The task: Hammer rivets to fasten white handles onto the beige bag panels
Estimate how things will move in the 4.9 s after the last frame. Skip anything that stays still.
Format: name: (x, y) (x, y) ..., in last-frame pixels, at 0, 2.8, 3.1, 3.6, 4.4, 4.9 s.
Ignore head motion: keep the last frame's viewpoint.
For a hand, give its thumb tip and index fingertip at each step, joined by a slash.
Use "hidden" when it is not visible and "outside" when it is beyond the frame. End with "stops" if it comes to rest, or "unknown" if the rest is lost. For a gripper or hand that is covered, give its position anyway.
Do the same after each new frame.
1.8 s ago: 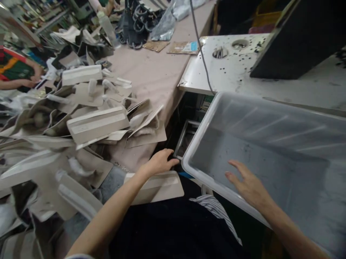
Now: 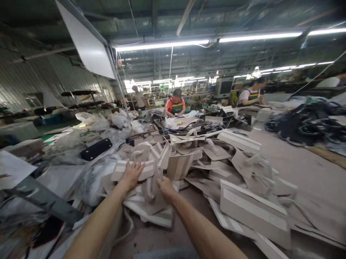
bunch of striped beige panels: (254, 213) (268, 217) (265, 215) (308, 210) (256, 247) (247, 238)
beige panel with handle: hidden outside (330, 249) outside (330, 225) (330, 225)
left hand: (137, 181)/(146, 167) (266, 229)/(254, 195) (267, 217)/(248, 187) (312, 241)/(303, 210) (238, 244)/(230, 204) (224, 240)/(230, 216)
right hand: (156, 180)/(153, 181) outside outside/(328, 243) (319, 217)/(305, 212) (285, 257)/(282, 245) unknown

